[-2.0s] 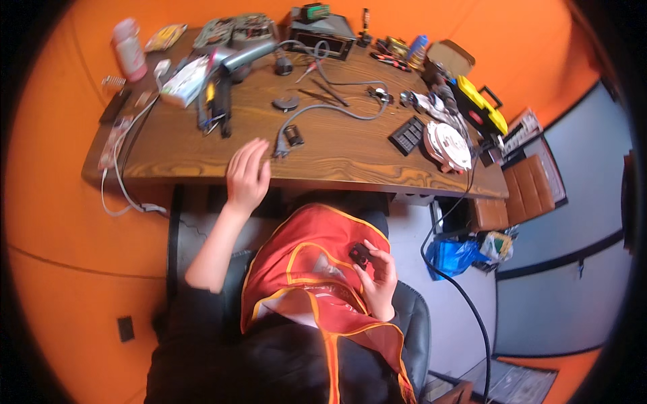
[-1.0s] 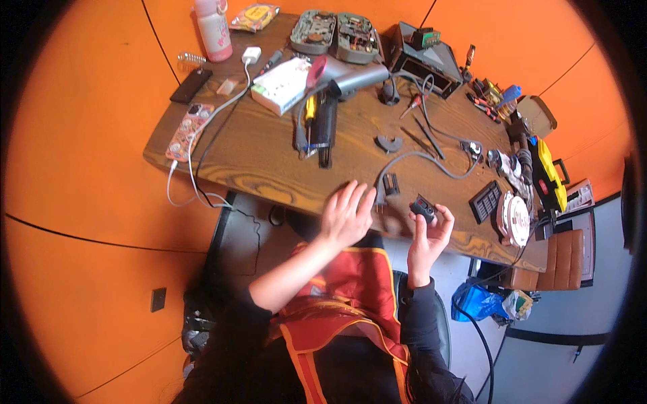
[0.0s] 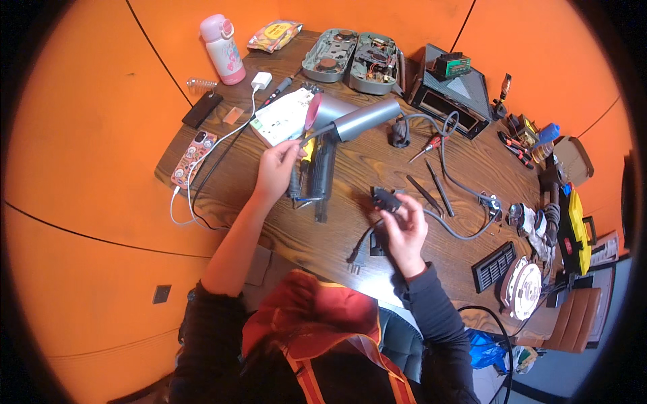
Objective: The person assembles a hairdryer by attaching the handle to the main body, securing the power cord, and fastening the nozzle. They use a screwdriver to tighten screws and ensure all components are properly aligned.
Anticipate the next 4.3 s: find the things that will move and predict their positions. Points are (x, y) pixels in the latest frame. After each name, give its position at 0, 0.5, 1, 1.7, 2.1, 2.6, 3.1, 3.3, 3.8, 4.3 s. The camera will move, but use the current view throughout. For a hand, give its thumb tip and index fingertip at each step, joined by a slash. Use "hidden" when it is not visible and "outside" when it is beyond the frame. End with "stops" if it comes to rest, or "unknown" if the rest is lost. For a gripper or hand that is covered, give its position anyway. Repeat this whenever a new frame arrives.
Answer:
pink and grey hair dryer body: (326, 143) (333, 150) (347, 154) (389, 128) (352, 113) (383, 145) (393, 154) stops
black plastic switch cover: (385, 199) (373, 199) (349, 203) (386, 200) (442, 221) (427, 181) (417, 185) (416, 186) (415, 188) (397, 191)
silver handle sleeve tube: (366, 119) (372, 124) (376, 128) (412, 140) (422, 185) (433, 184) stops
left hand: (297, 148)/(302, 142) (313, 154)/(310, 152) (343, 168)/(330, 169) (385, 150)/(377, 141) (363, 134)/(356, 125) (392, 166)/(387, 156) (375, 158)/(391, 167) (375, 159)/(390, 170) (378, 162)/(391, 173) (380, 164)/(392, 172)
right hand: (383, 212)/(397, 192) (372, 214)/(382, 193) (350, 216)/(357, 193) (383, 214)/(398, 190) (435, 231)/(461, 210) (428, 187)/(446, 162) (423, 195)/(428, 179) (423, 195)/(427, 180) (420, 192)/(432, 170) (396, 205)/(408, 184)

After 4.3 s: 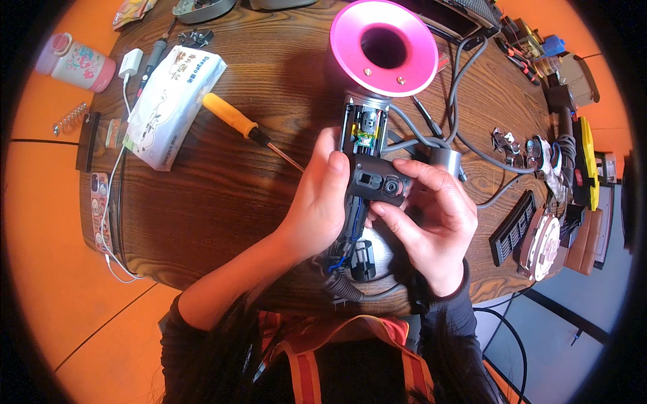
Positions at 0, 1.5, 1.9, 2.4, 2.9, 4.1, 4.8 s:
pink and grey hair dryer body: (364, 131) (375, 140) (378, 141) (380, 143) stops
black plastic switch cover: (378, 181) (375, 141) (377, 142) (379, 147) (394, 160) (429, 179) (380, 176)
left hand: (334, 144)/(361, 135) (345, 178)/(365, 144) (349, 167)/(369, 142) (361, 159)/(371, 147) (355, 157)/(374, 145) (342, 158)/(377, 153) (340, 159)/(375, 149)
right hand: (379, 205)/(397, 167) (420, 158)/(428, 135) (378, 176)/(399, 120) (381, 180)/(401, 130) (376, 193)/(420, 141) (417, 219)/(448, 141) (366, 210)/(393, 147)

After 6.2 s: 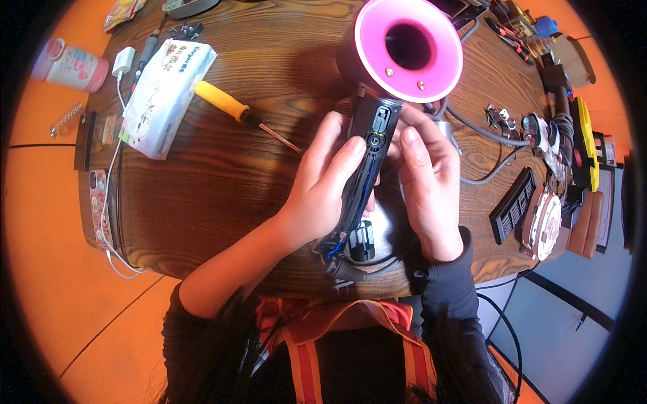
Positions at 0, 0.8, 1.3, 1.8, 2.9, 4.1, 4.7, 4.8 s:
pink and grey hair dryer body: (375, 125) (383, 130) (379, 129) (339, 102) (371, 124) (323, 103) (249, 82) (236, 94)
black plastic switch cover: (375, 125) (383, 130) (379, 129) (338, 100) (371, 123) (323, 99) (247, 76) (233, 88)
left hand: (352, 134)/(367, 130) (366, 150)/(377, 130) (361, 142)/(383, 147) (315, 109)/(358, 133) (357, 132)/(375, 122) (289, 105)/(346, 120) (217, 87)/(281, 92) (207, 97)/(267, 101)
right hand: (400, 130)/(395, 107) (387, 142)/(373, 110) (402, 130)/(378, 115) (432, 131)/(435, 112) (368, 150)/(374, 107) (471, 157)/(473, 150) (385, 160)/(382, 149) (383, 161)/(379, 150)

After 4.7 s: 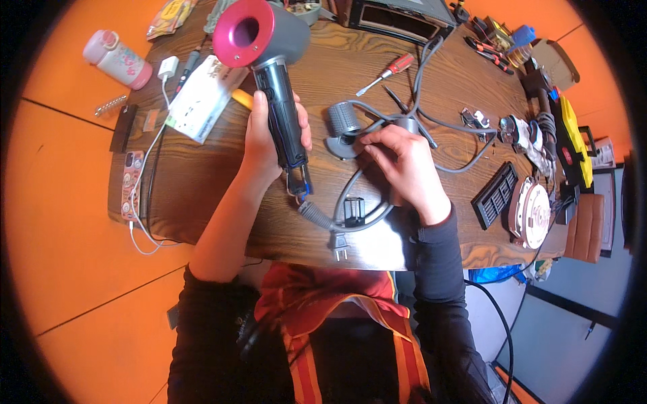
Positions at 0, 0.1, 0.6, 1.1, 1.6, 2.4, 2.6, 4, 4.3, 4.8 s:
pink and grey hair dryer body: (275, 89) (265, 97) (269, 99) (283, 105) (289, 107) (311, 114) (314, 113) (327, 123) (329, 123) (297, 105)
black plastic switch cover: (274, 85) (264, 93) (269, 97) (283, 103) (288, 105) (311, 112) (314, 111) (327, 122) (329, 122) (297, 103)
silver handle sleeve tube: (404, 136) (404, 136) (404, 136) (400, 166) (407, 171) (394, 158) stops
perforated grey filter cage: (343, 118) (343, 118) (343, 118) (343, 118) (343, 118) (342, 119) (343, 107) hidden hidden (328, 116)
left hand: (254, 90)/(296, 98) (246, 96)/(286, 104) (246, 104)/(288, 112) (262, 107)/(300, 120) (268, 107)/(304, 122) (295, 110)/(321, 127) (296, 111)/(323, 129) (319, 128)/(332, 135) (321, 128)/(335, 137) (287, 109)/(307, 117)
right hand: (371, 149)/(368, 140) (370, 150)/(366, 141) (436, 125)/(435, 118) (408, 147)/(413, 127) (420, 151)/(419, 123) (359, 149)/(358, 142) (357, 141)/(357, 135) (329, 116)/(340, 126) (331, 117)/(343, 124) (330, 133)/(337, 138)

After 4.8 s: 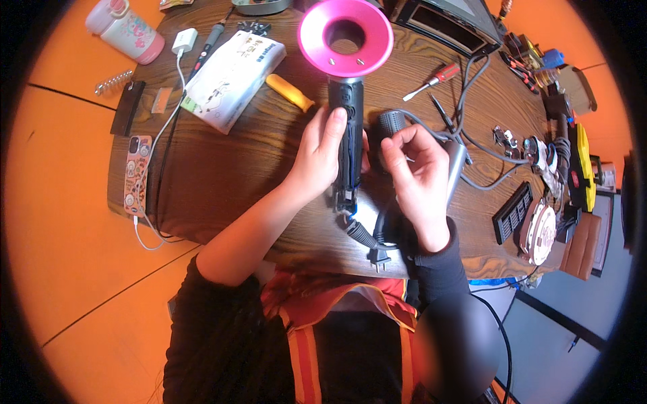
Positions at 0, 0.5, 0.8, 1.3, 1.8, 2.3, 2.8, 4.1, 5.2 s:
pink and grey hair dryer body: (346, 103) (322, 97) (306, 89) (312, 86) (317, 89) (334, 92) (333, 90) (327, 88) (321, 86)
black plastic switch cover: (346, 101) (322, 93) (304, 84) (309, 78) (315, 83) (332, 87) (332, 81) (323, 79) (317, 78)
left hand: (337, 107)/(353, 117) (312, 96)/(336, 111) (296, 91)/(321, 100) (319, 93)/(332, 92) (340, 104)/(344, 94) (350, 112)/(348, 100) (346, 111)/(353, 97) (362, 127)/(352, 98) (355, 127)/(350, 94)
right hand: (383, 141)/(389, 147) (351, 163)/(359, 128) (348, 168)/(355, 129) (352, 174)/(345, 142) (358, 157)/(363, 127) (352, 155)/(357, 134) (371, 145)/(363, 128) (382, 138)/(363, 122) (389, 145)/(384, 126)

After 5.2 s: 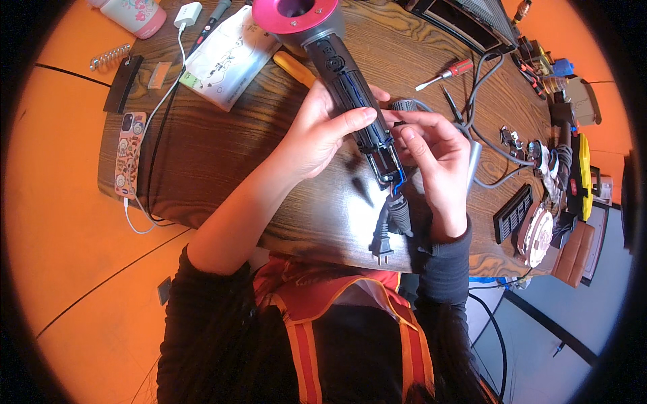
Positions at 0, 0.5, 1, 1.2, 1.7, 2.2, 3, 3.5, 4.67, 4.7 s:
pink and grey hair dryer body: (335, 67) (334, 68) (323, 64) (325, 66) (336, 72) (341, 77) (346, 88) (350, 93) (356, 93) (356, 93)
black plastic switch cover: (331, 58) (331, 60) (321, 58) (323, 61) (334, 67) (338, 70) (337, 68) (341, 73) (348, 73) (348, 73)
red-handled screwdriver: (450, 73) (450, 73) (450, 73) (450, 73) (433, 79) (501, 88) (447, 137) (453, 140) (456, 135) (456, 135)
left hand: (368, 112)/(364, 78) (371, 112)/(363, 74) (361, 108)/(346, 76) (361, 113)/(347, 81) (369, 119)/(356, 85) (371, 120)/(358, 89) (371, 118)/(371, 96) (380, 124)/(364, 104) (382, 127)/(368, 97) (382, 127)/(369, 98)
right hand: (402, 134)/(397, 114) (398, 140)/(403, 112) (459, 140)/(461, 131) (480, 140)/(483, 131) (434, 58)/(454, 55) (487, 85)/(544, 69) (460, 136)/(543, 137) (458, 132)/(541, 127) (472, 132)/(539, 133) (471, 131)/(538, 132)

